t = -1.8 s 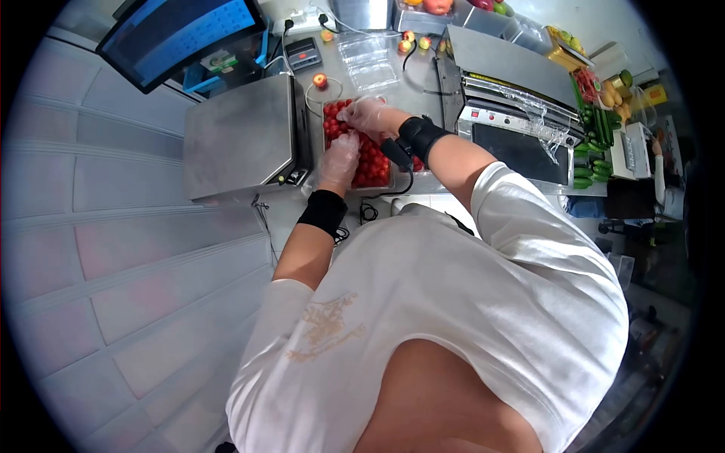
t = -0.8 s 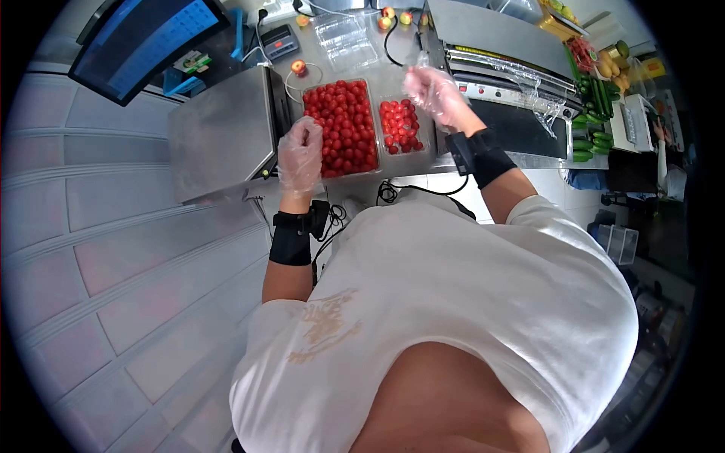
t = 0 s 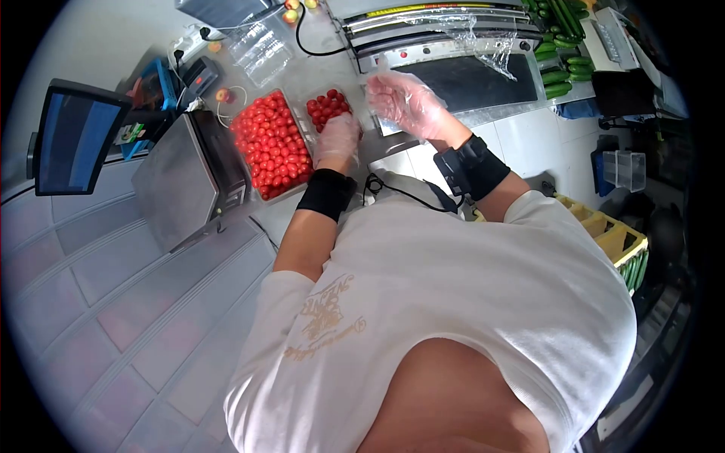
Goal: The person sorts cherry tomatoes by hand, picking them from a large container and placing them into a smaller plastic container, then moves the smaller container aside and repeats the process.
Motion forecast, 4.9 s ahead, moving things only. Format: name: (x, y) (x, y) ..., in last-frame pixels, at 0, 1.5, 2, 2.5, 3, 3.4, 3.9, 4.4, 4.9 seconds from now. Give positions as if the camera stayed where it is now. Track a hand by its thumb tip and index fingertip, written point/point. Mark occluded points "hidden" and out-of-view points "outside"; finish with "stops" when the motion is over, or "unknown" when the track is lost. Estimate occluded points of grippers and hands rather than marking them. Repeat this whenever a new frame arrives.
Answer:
left hand: (355, 113)/(351, 118) (280, 184)/(264, 181) (300, 185)/(298, 179) (307, 183)/(307, 176) (307, 182)/(306, 179) (309, 181)/(308, 177) (309, 180)/(309, 173) stops
right hand: (385, 74)/(372, 79) (276, 169)/(274, 149) (290, 159)/(276, 150) (288, 159)/(275, 147) (285, 155)/(278, 147) (284, 155)/(280, 146) (277, 155)/(282, 146) (272, 149)/(275, 150) (272, 142)/(272, 143)

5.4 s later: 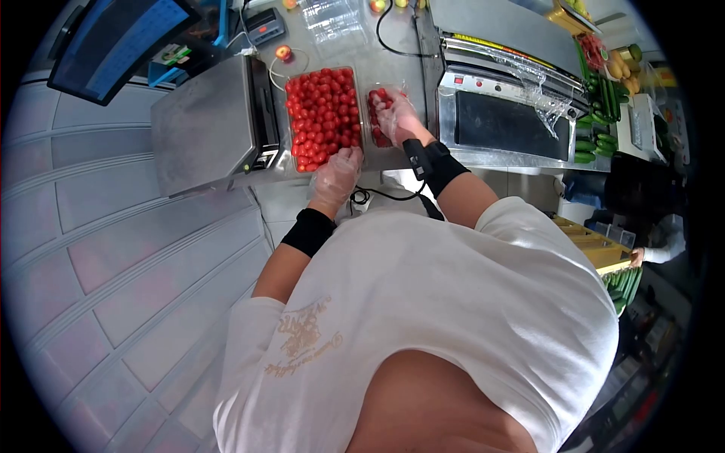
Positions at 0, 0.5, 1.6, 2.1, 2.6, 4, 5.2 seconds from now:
left hand: (355, 158)/(355, 151) (355, 156)/(354, 149) (350, 159)/(349, 153) (318, 159)/(317, 150) (290, 159)/(279, 150) (289, 85)/(284, 84) (298, 80)/(294, 86)
right hand: (383, 84)/(380, 90) (402, 91)/(400, 96) (383, 128)/(391, 137) (384, 118)/(391, 123) (358, 114)/(360, 114) (317, 64)/(319, 60) (307, 81)/(305, 71)

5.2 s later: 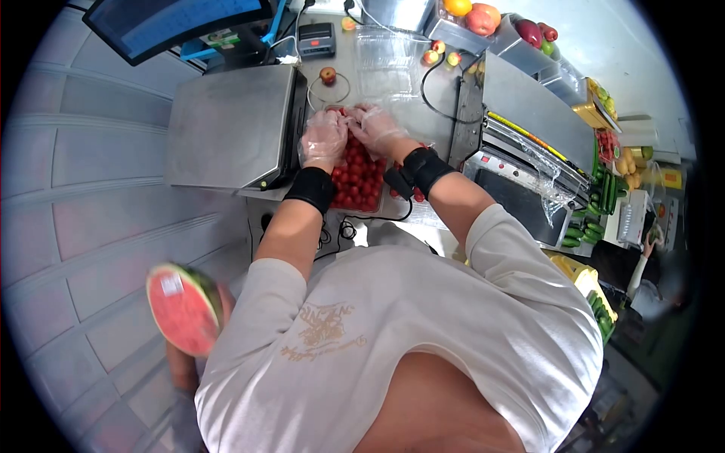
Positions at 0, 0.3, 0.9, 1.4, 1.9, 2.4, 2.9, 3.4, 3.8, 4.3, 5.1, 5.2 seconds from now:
handful of red cherry tomatoes: hidden hidden hidden hidden hidden hidden hidden (388, 179) (411, 214) (434, 215) (412, 231) (409, 230)
left hand: (341, 114)/(335, 118) (337, 116)/(330, 123) (337, 117)/(331, 124) (343, 125)/(333, 127) (340, 122)/(331, 131) (346, 126)/(334, 129) (351, 122)/(340, 126) (403, 168)/(401, 173) (408, 182)/(416, 193) (432, 189)/(444, 197) (407, 206)/(416, 217) (404, 205)/(413, 217)
right hand: (350, 119)/(349, 107) (349, 119)/(348, 107) (350, 123)/(350, 110) (354, 119)/(358, 118) (356, 118)/(357, 112) (357, 114)/(360, 114) (357, 115)/(359, 112) (369, 109)/(362, 107) (460, 118)/(450, 115) (460, 180)/(452, 182) (422, 182)/(428, 178) (414, 181)/(422, 175)

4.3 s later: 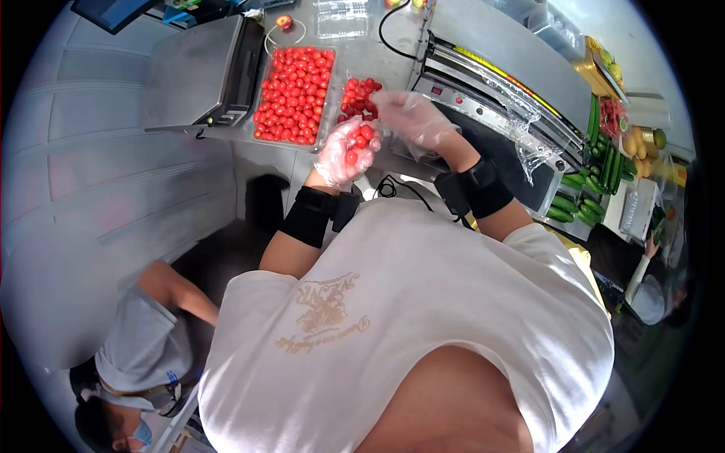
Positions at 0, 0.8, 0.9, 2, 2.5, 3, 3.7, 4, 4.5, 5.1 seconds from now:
handful of red cherry tomatoes: (359, 143) (345, 164) (342, 163) (352, 139) (349, 133) (337, 144) (336, 145) (342, 133) (341, 128) hidden
left hand: (356, 114)/(370, 122) (340, 137)/(349, 149) (337, 136)/(345, 148) (357, 128)/(355, 133) (346, 110)/(358, 111) (337, 119)/(343, 126) (338, 126)/(339, 129) (338, 117)/(341, 120) (341, 118)/(349, 118) (258, 112)/(262, 113)
right hand: (384, 101)/(378, 104) (356, 111)/(365, 108) (351, 113)/(363, 108) (363, 108)/(365, 103) (350, 131)/(352, 126) (360, 117)/(373, 115) (367, 111)/(370, 106) (360, 96)/(359, 94) (350, 116)/(359, 120) (354, 104)/(354, 106)

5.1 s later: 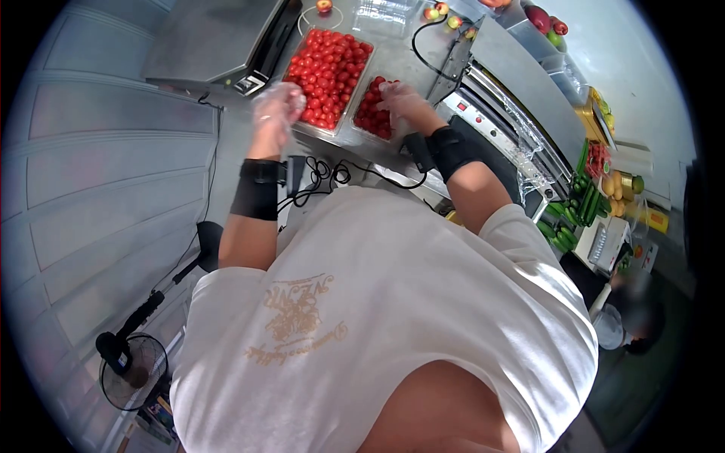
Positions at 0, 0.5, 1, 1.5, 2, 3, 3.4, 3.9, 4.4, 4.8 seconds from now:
left hand: (292, 83)/(296, 86) (275, 87)/(272, 91) (304, 69)/(295, 67) (314, 59)/(315, 61) (313, 79)/(317, 59) (387, 99)/(389, 94) (394, 101)/(391, 83) (374, 93)/(380, 87) (366, 92)/(359, 99) (357, 94)/(351, 101)
right hand: (381, 101)/(378, 102) (379, 92)/(379, 96) (339, 44)/(348, 38) (327, 53)/(324, 41) (329, 54)/(330, 44) (333, 57)/(335, 52) (330, 56)/(333, 48) (327, 60)/(335, 52) (326, 54)/(331, 49) (325, 53)/(329, 44)

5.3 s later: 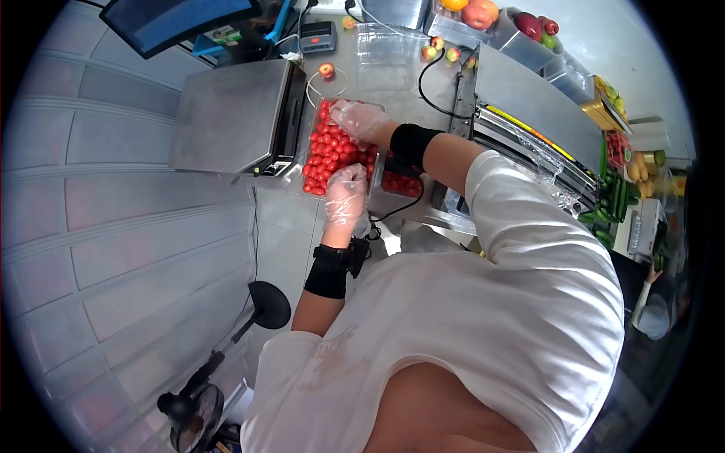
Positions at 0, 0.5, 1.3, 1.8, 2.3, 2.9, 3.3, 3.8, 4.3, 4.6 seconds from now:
handful of red cherry tomatoes: hidden hidden (363, 98) (413, 137) (409, 155) (409, 160) (414, 155) hidden hidden hidden
left hand: (362, 166)/(361, 165) (365, 166)/(363, 166) (358, 167)/(358, 167) (353, 160)/(354, 162) (357, 163)/(354, 160) (354, 162)/(351, 164) (357, 162)/(357, 164) (359, 164)/(360, 162) (307, 165)/(309, 169) (302, 169)/(299, 174)
right hand: (359, 136)/(340, 117) (349, 121)/(339, 112) (354, 97)/(352, 91) (406, 120)/(397, 120) (405, 140)/(404, 144) (410, 137)/(410, 145) (411, 139)/(408, 145) (420, 141)/(414, 143) (402, 176)/(405, 176) (405, 173)/(407, 176)

